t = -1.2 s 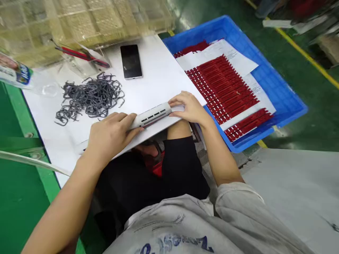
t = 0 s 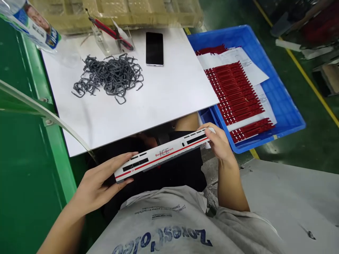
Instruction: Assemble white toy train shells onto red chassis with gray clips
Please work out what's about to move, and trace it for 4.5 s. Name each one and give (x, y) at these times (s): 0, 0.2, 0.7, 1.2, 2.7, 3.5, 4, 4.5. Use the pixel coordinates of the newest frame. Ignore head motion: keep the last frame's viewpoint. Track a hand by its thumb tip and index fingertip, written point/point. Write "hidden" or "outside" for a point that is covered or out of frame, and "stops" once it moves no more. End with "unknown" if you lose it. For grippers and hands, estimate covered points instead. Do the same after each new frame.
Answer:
white toy train shell with red stripe: (163, 153) (159, 161) (154, 168) (147, 174) (79, 188) (116, 170) (112, 172) (133, 176)
gray U-shaped clip: hidden hidden hidden hidden (114, 81) (125, 120) (108, 151) hidden
left hand: (129, 177)/(132, 154) (124, 187)/(124, 166) (119, 198)/(115, 174) (108, 198)/(108, 177) (77, 178)/(94, 168) (124, 176)/(124, 174) (130, 181)/(131, 176) (141, 189)/(141, 184)
right hand: (204, 128)/(200, 133) (196, 134)/(193, 136) (163, 178)/(160, 150) (156, 180)/(157, 156) (111, 77)/(115, 82) (123, 121)/(117, 116) (115, 162)/(101, 154) (148, 169)/(136, 166)

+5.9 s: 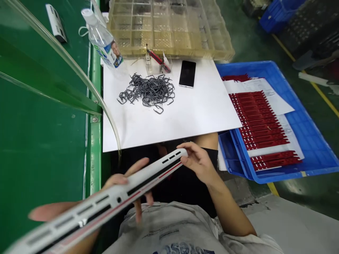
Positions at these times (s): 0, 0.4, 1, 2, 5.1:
white toy train shell with red stripe: (114, 200) (55, 206) (134, 186) (154, 187) hidden
white toy train shell with red stripe: (56, 23) (56, 23) (56, 23) (56, 23) (21, 106)
gray U-shaped clip: (158, 109) (158, 109) (159, 119) (162, 171) hidden
right hand: (177, 161)/(175, 152) (159, 136)/(154, 133) (159, 122)/(154, 119) (161, 185)/(157, 168) unknown

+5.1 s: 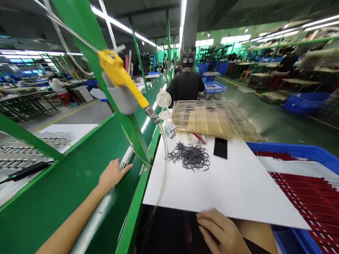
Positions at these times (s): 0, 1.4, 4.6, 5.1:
white toy train shell with red stripe: (126, 158) outside hidden hidden
yellow air blow gun: (121, 76) outside hidden hidden
left hand: (129, 164)/(121, 162) outside unknown

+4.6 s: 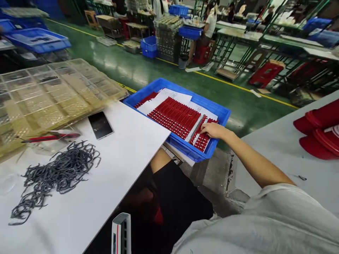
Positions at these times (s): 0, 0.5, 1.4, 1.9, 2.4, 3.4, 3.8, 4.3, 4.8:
white toy train shell with red stripe: hidden hidden outside outside (113, 195) (113, 172) (114, 171) (115, 171) (117, 170)
long red plastic chassis: (199, 132) (199, 125) (130, 159) (120, 169) (127, 159) (132, 162) (132, 161) hidden hidden
right hand: (206, 132)/(201, 134) (205, 122)/(205, 125) (126, 147)/(131, 149) (126, 163)/(125, 158) (138, 154)/(132, 139) (143, 151)/(137, 142) (143, 151)/(138, 143) (142, 152)/(138, 143) (141, 155)/(133, 142)

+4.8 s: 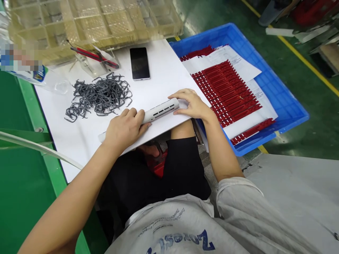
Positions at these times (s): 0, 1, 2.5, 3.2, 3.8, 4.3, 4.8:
white toy train shell with red stripe: (144, 118) (132, 193) (57, 238) (81, 203) (107, 194) (90, 200) (104, 206)
gray U-shaped clip: hidden hidden hidden (110, 108) (110, 124) (66, 192) hidden
left hand: (148, 123)/(141, 117) (126, 217)/(127, 187) outside/(70, 221) (79, 219)/(103, 194) (113, 198)/(118, 198) (116, 200)/(124, 190) (125, 210)/(127, 203)
right hand: (171, 114)/(167, 97) (157, 189)/(158, 169) (118, 226)/(122, 211) (109, 107)/(113, 110) (111, 127)/(108, 127) (81, 193)/(49, 201) (101, 203)/(82, 203)

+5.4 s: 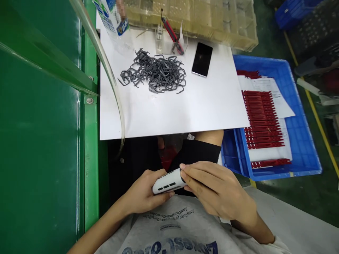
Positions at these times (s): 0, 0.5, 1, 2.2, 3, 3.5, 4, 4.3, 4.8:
white toy train shell with red stripe: (168, 182) (173, 184) (177, 180) hidden (132, 171) (153, 165) (155, 173) (162, 177) (170, 180)
gray U-shaped clip: (180, 90) (180, 90) (180, 90) (182, 88) (184, 97) (165, 137) (166, 162) hidden hidden
right hand: (187, 183)/(175, 176) (196, 187)/(185, 178) (184, 191)/(190, 164) (184, 98)/(176, 91) (194, 98)/(184, 92) (169, 136)/(159, 128) (172, 170)/(153, 160) (183, 175)/(161, 170) (188, 194)/(181, 170)

